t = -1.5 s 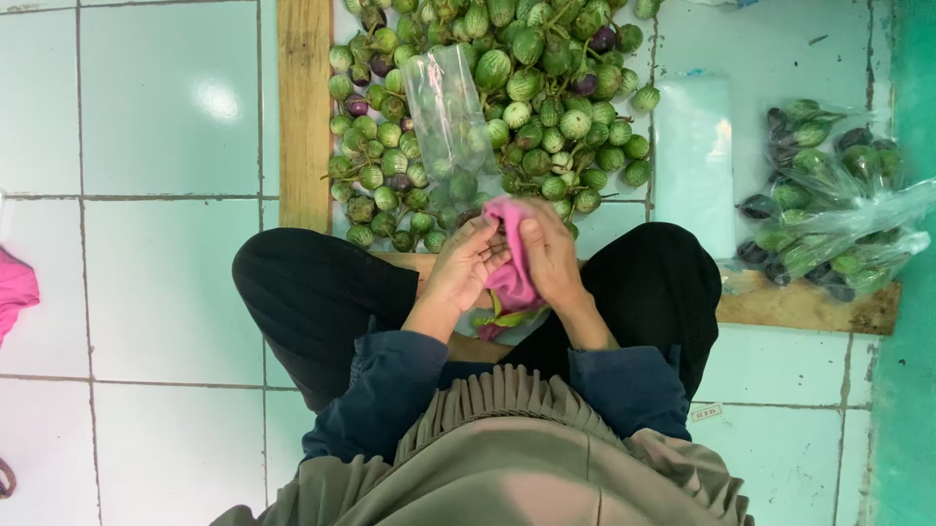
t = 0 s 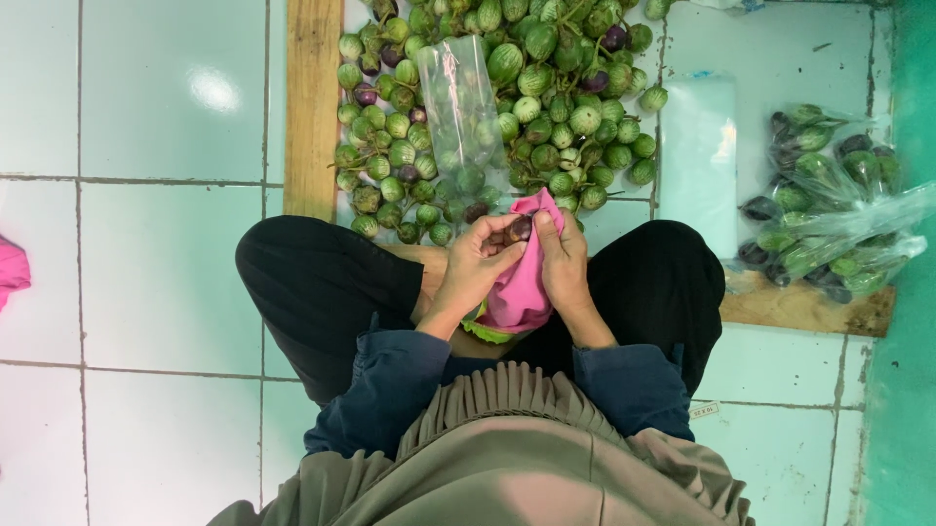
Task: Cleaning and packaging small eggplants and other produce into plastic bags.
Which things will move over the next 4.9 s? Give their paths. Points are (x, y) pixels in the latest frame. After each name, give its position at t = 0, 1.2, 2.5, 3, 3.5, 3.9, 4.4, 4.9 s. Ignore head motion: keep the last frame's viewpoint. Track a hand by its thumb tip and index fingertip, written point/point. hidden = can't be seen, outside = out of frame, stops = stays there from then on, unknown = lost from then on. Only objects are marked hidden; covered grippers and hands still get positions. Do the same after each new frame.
clear plastic bag: (462, 120) (462, 120) (462, 120) (462, 120) (462, 120) (462, 120) (462, 120) (479, 139)
small dark purple fruit: (519, 228) hidden (514, 226) (509, 228) (509, 234) (514, 239) (522, 220) (536, 214)
left hand: (525, 245)/(515, 216) (513, 249)/(520, 215) (511, 239)/(512, 213) (514, 244)/(503, 197) (514, 247)/(495, 199) (515, 252)/(497, 205) (480, 201)/(474, 168) (467, 121)/(462, 124)
right hand: (543, 211)/(539, 233) (528, 220)/(528, 229) (529, 220)/(531, 227) (526, 215)/(521, 229) (514, 215)/(524, 226) (564, 217)/(596, 183) (524, 218)/(523, 206) (537, 219)/(534, 198)

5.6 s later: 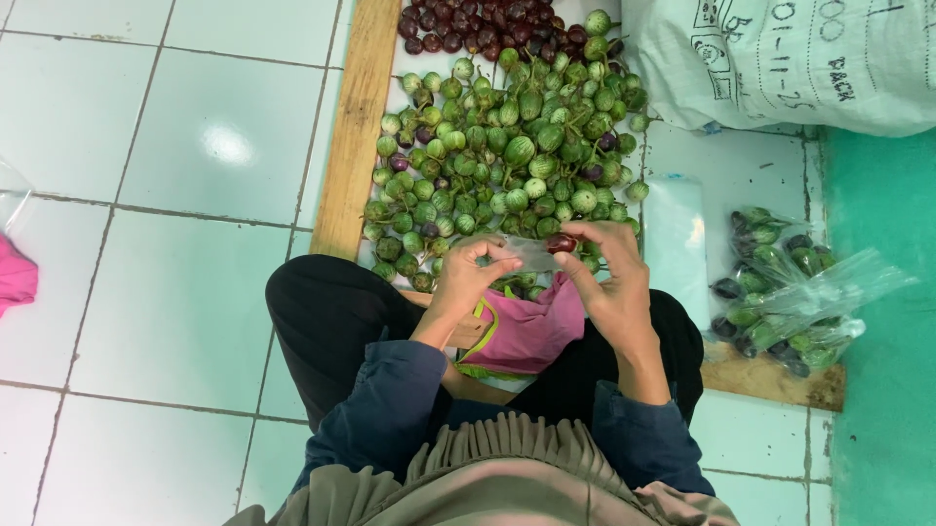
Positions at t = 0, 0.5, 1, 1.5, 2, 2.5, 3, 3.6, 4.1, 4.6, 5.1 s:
pink cloth with green trim: (526, 329) (526, 329) (526, 329) (526, 329) (525, 326) (528, 323) (526, 318) (504, 316) (506, 327) (502, 326) (516, 330)
clear plastic bag: (524, 257) (518, 254) (520, 252) (500, 233) (417, 183) (409, 189) stops
small dark purple fruit: (562, 243) (539, 242) (525, 243) hidden hidden hidden hidden hidden hidden hidden hidden
small round green eggplant: (516, 200) (516, 200) (516, 200) (516, 200) (516, 200) (517, 198) (512, 209) (491, 279) (501, 282) (511, 285) (521, 287)
left hand: (518, 265)/(506, 262) (512, 247)/(516, 245) (505, 244)/(515, 234) (478, 225)/(492, 221) (388, 164)/(375, 158) (506, 198)/(519, 182) (516, 220)/(516, 192) (508, 305)/(496, 243) (513, 303)/(490, 239) (499, 300)/(486, 249) (507, 300)/(503, 250)
right hand: (560, 256)/(568, 225) (542, 247)/(533, 231) (548, 236)/(526, 230) (550, 235)/(556, 206) (559, 289)/(578, 281) (559, 279)/(568, 277) (556, 272)/(564, 272) (499, 283)/(516, 279) (517, 271)/(516, 277) (494, 288)/(495, 274) (544, 260)/(528, 275)

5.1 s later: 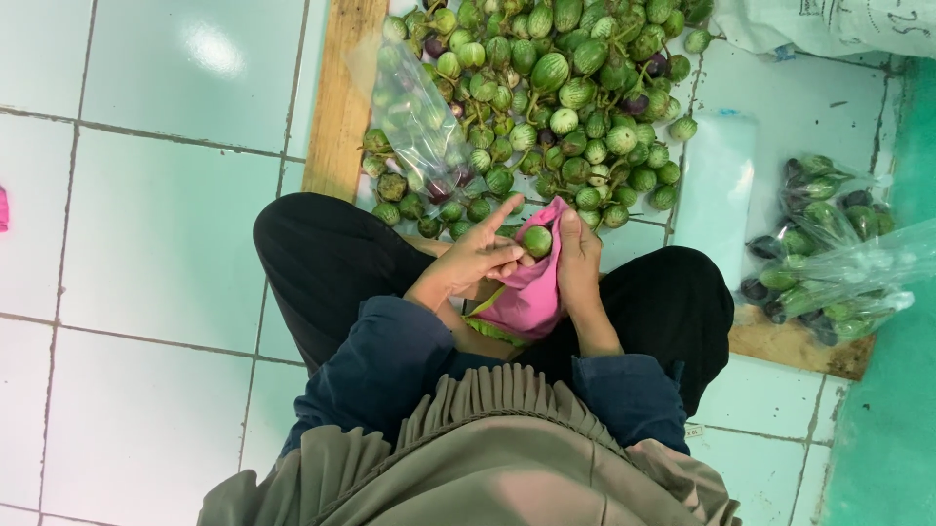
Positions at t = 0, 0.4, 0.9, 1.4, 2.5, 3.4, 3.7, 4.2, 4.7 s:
small round green eggplant: (537, 241) (537, 241) (537, 242) (537, 242) (530, 243) (508, 232) (513, 248) (519, 247) (523, 251)
left hand: (520, 254)/(519, 197) (522, 258)/(530, 211) (513, 254)/(526, 227) (516, 248)/(531, 216) (539, 260)/(538, 222) (525, 249)/(510, 215) (528, 264)/(519, 232) (530, 261)/(517, 232) (535, 268)/(523, 236)
right hand: (567, 213)/(546, 227) (534, 230)/(529, 243) (511, 246)/(511, 233) (577, 215)/(554, 228) (558, 223)/(558, 235) (529, 243)/(538, 211) (524, 241)/(532, 234) (551, 219)/(558, 231) (560, 213)/(564, 225)

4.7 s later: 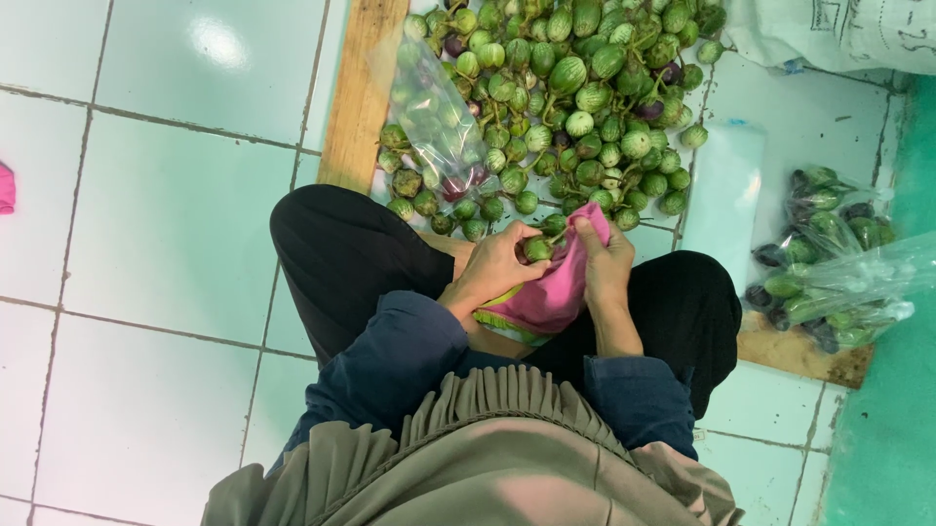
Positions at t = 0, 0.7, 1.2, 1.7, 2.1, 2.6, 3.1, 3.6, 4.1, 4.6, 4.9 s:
pink cloth with green trim: (556, 283) (539, 285) (540, 283) (534, 288) (542, 294) (542, 294) (542, 294) (550, 282) (546, 280) stops
clear plastic bag: (434, 118) (434, 118) (440, 123) (470, 129) (501, 156) (497, 158) (495, 159) (471, 130) (479, 126) stops
small round green eggplant: (537, 250) (532, 242) (526, 247) (529, 239) (565, 134) (515, 122) hidden hidden hidden hidden hidden
left hand: (548, 267)/(536, 235) (487, 157)/(490, 143) (398, 62)/(393, 50) (483, 88)/(494, 89) (487, 146)/(518, 149) (480, 149)/(509, 150) (495, 164)/(493, 163) (468, 109)/(477, 98) (524, 202)/(535, 197) (515, 207)/(525, 196) (523, 213)/(524, 183)
right hand: (573, 214)/(577, 226) (545, 225)/(541, 235) (537, 229)/(536, 246) (547, 219)/(546, 236) (604, 127)/(603, 146) (526, 108)/(534, 111) (506, 146)/(503, 149) (593, 187)/(594, 181) (589, 232)/(605, 238) (591, 229)/(607, 230) (565, 247)/(576, 259)

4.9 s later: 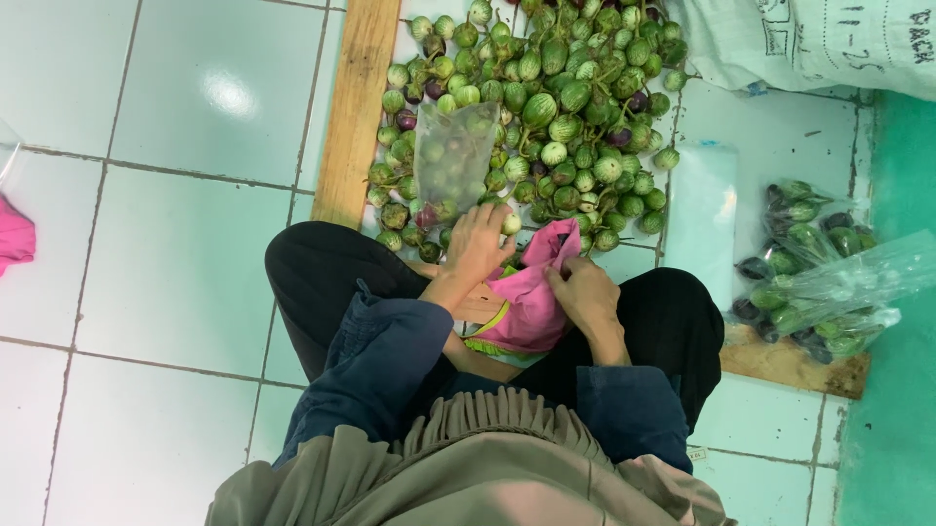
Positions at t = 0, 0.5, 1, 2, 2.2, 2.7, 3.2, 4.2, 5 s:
pink cloth with green trim: (532, 295) (515, 268) (519, 288) (501, 285) (507, 297) (502, 297) (529, 286) (519, 296) (516, 295)
small round green eggplant: (509, 224) (516, 243) (523, 264) (519, 263) (518, 263) (514, 254) (510, 246) (517, 273) (513, 260)
left hand: (508, 238)/(506, 210) (517, 250)/(522, 253) (525, 261)/(528, 252) (524, 265)/(511, 243) (529, 272)/(516, 246) (516, 251)/(511, 245) (509, 236)/(511, 237) (518, 264)/(523, 265) (522, 269)/(520, 245)
right hand: (548, 269)/(560, 280) (509, 268)/(520, 266) (536, 248)/(537, 236) (508, 259)/(501, 241) (531, 244)/(526, 234) (505, 268)/(509, 235) (583, 235)/(577, 228) (525, 258)/(530, 248) (532, 250)/(536, 249)

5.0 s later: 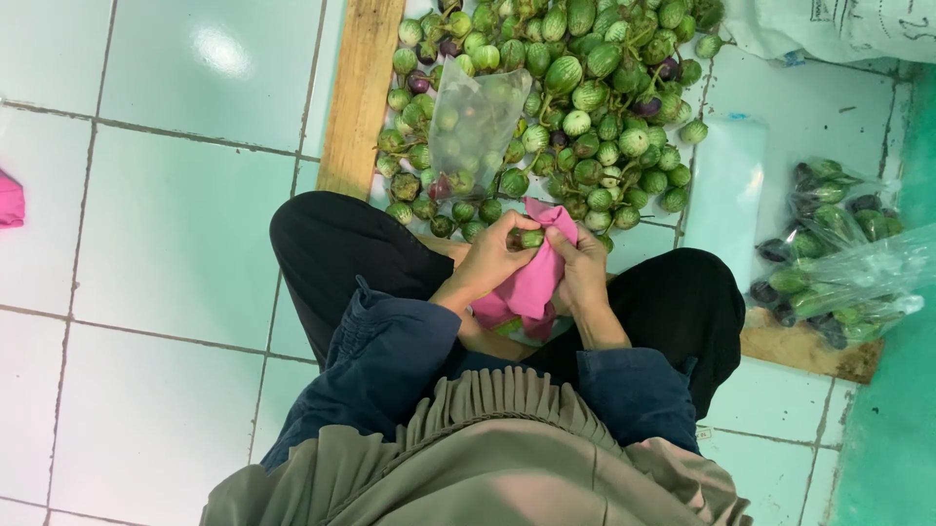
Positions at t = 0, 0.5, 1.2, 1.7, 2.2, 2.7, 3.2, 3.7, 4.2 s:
pink cloth with green trim: (534, 275) (559, 270) (541, 279) (536, 279) (530, 286) (535, 291) (500, 301) stops
small round green eggplant: (529, 238) (521, 219) (538, 235) (541, 244) (543, 249) (517, 242) (503, 209) (530, 90) (508, 82)
left hand: (539, 248)/(537, 222) (529, 220)/(526, 201) (533, 227)/(540, 228) (537, 240)/(546, 242) (545, 250)/(547, 241) (524, 257)/(521, 221) (511, 221)/(514, 181) (472, 103)/(483, 84) (476, 101)/(468, 98)
right hand: (549, 227)/(553, 227) (617, 212)/(620, 218) (567, 227)/(564, 220) (565, 225)/(561, 233) (565, 227)/(564, 235) (578, 246)/(592, 261) (518, 189)/(516, 188) (557, 69)/(559, 93) (519, 62)/(527, 70)

